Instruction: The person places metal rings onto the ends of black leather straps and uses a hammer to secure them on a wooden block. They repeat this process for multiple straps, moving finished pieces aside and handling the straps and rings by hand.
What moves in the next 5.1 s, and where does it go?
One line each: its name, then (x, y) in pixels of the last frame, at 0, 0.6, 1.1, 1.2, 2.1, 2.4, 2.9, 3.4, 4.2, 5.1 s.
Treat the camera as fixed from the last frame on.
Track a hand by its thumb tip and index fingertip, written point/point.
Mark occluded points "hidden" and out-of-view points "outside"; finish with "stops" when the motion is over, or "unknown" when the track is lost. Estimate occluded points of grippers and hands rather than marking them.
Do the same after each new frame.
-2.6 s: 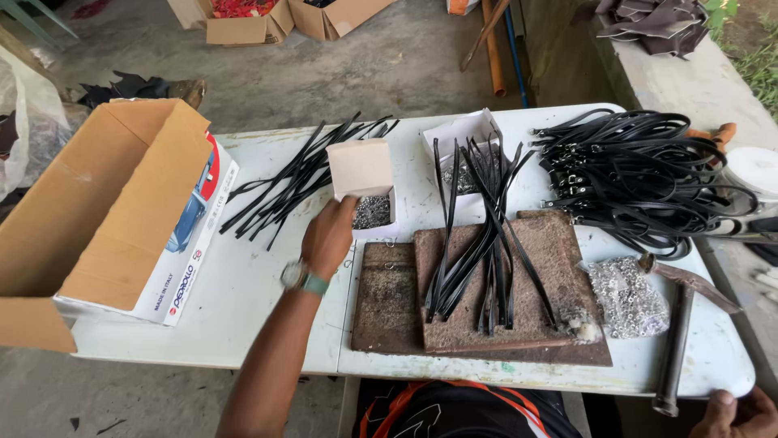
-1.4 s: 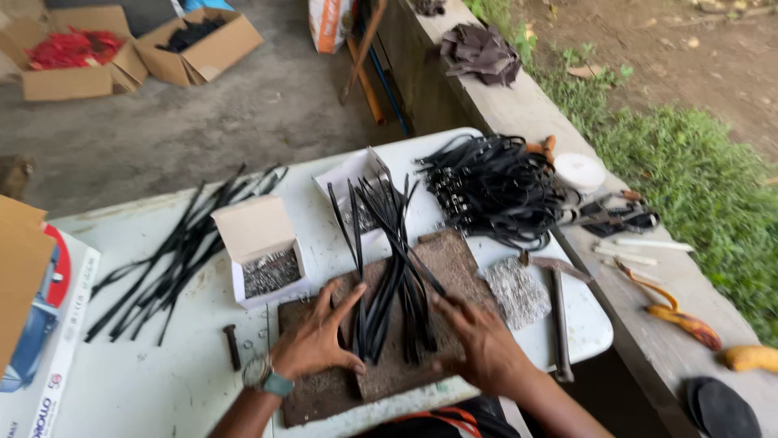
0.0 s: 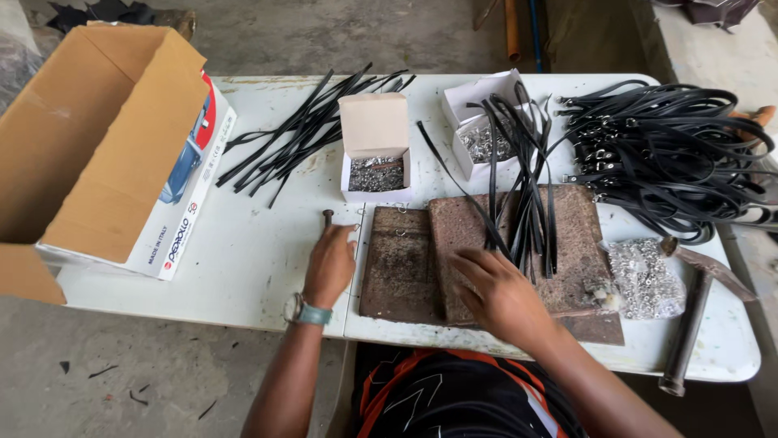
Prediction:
left hand: (360, 242)/(359, 223) (349, 244)/(352, 244) (354, 253)/(358, 238) (357, 249)/(362, 238) (343, 228)/(345, 226) (399, 240)/(402, 234) (379, 217)/(384, 215) (352, 230)/(355, 223) (418, 250)/(416, 254) (423, 293)/(419, 291)
right hand: (457, 291)/(455, 258) (410, 275)/(403, 267) (416, 282)/(400, 278) (413, 281)/(405, 275) (393, 287)/(377, 273) (445, 268)/(428, 270) (466, 229)/(455, 227) (407, 200)/(393, 202) (438, 225)/(437, 227) (565, 315)/(570, 299)

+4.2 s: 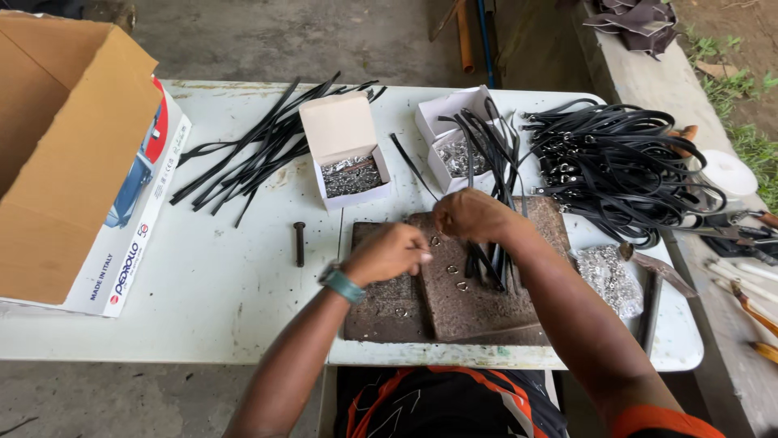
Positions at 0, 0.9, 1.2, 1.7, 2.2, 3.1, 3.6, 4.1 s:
black leather strap: (430, 193) (430, 193) (430, 193) (430, 193) (467, 189) (472, 189) (470, 187) (470, 196)
bunch of black leather straps: (500, 176) (500, 176) (500, 176) (500, 176) (540, 195) (571, 190) stops
left hand: (424, 253)/(421, 257) (431, 297)/(426, 295) (455, 277)/(450, 277) (508, 232)/(479, 252) (528, 244)/(510, 246) (521, 256)/(523, 236) (521, 253)/(521, 236) (533, 261)/(527, 234)
right hand: (443, 226)/(442, 229) (577, 318)/(582, 302) (566, 329)/(569, 309) (612, 333)/(624, 303) (567, 323)/(580, 291) (651, 273)/(649, 270) (646, 266)/(647, 267) (658, 272)/(655, 263)

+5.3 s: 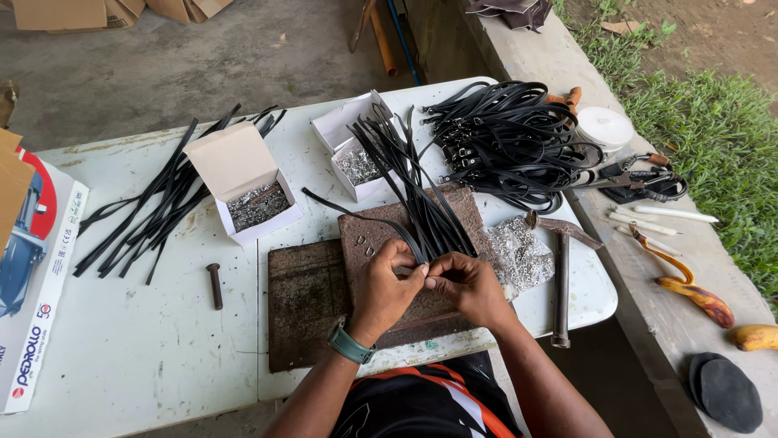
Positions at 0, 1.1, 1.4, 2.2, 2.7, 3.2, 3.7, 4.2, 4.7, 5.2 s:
black leather strap: (371, 219) (447, 224) (457, 239) (439, 276) (494, 245) (412, 235) (471, 214) (476, 213) (483, 216) (470, 214)
small metal ring: (360, 240) (360, 240) (360, 240) (360, 240) (360, 240) (360, 240) (367, 244) (378, 246) (389, 248) (404, 258)
left hand: (426, 266)/(415, 253) (470, 307)/(475, 291) (468, 332)/(465, 326) (434, 267)/(445, 253) (352, 225)/(360, 212) (401, 296)/(407, 296) (364, 243)/(367, 236) (369, 238)/(370, 238) (387, 246)/(384, 247) (398, 264)/(397, 249)
right hand: (427, 282)/(430, 277) (469, 281)/(450, 259) (471, 302)/(454, 271) (439, 288)/(434, 285) (625, 312)/(625, 298) (407, 293)/(403, 289) (424, 259)/(422, 251) (422, 261)/(421, 253) (430, 254)/(429, 246) (418, 247)/(416, 243)

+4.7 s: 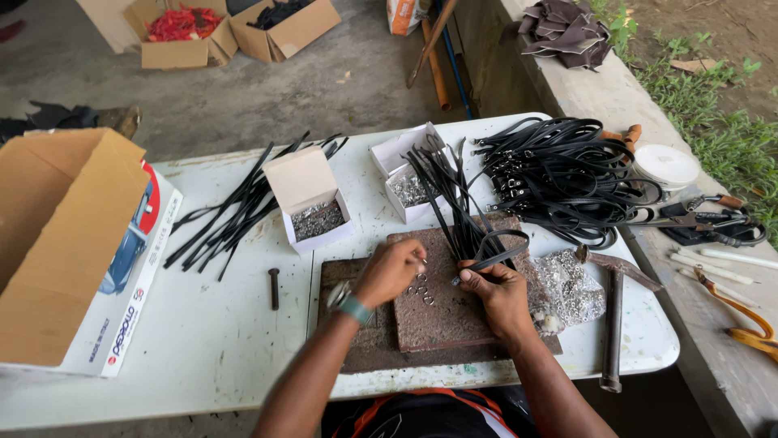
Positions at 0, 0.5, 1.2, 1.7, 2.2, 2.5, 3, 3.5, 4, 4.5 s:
black leather strap: (515, 236) (502, 235) (499, 235) (482, 239) (521, 225) (502, 238) (471, 195) (499, 210) (486, 206) (521, 194)
small metal ring: (422, 263) (435, 271) (437, 275) (437, 279) (435, 278) (428, 272) (434, 257) (422, 263) (436, 275) (436, 271)
left hand: (421, 264)/(418, 264) (430, 279)/(430, 265) (436, 284)/(435, 271) (437, 289)/(434, 275) (431, 283)/(431, 274) (425, 270)/(425, 262) (433, 267)/(428, 263) (417, 266)/(413, 261) (429, 278)/(424, 275) (431, 281)/(428, 276)
right hand: (462, 272)/(462, 265) (451, 265)/(448, 261) (452, 267)/(446, 265) (451, 273)/(446, 268) (441, 279)/(441, 269) (438, 279)/(432, 265) (441, 265)/(439, 254) (440, 279)/(440, 271) (442, 285)/(441, 276) (446, 280)/(457, 275)

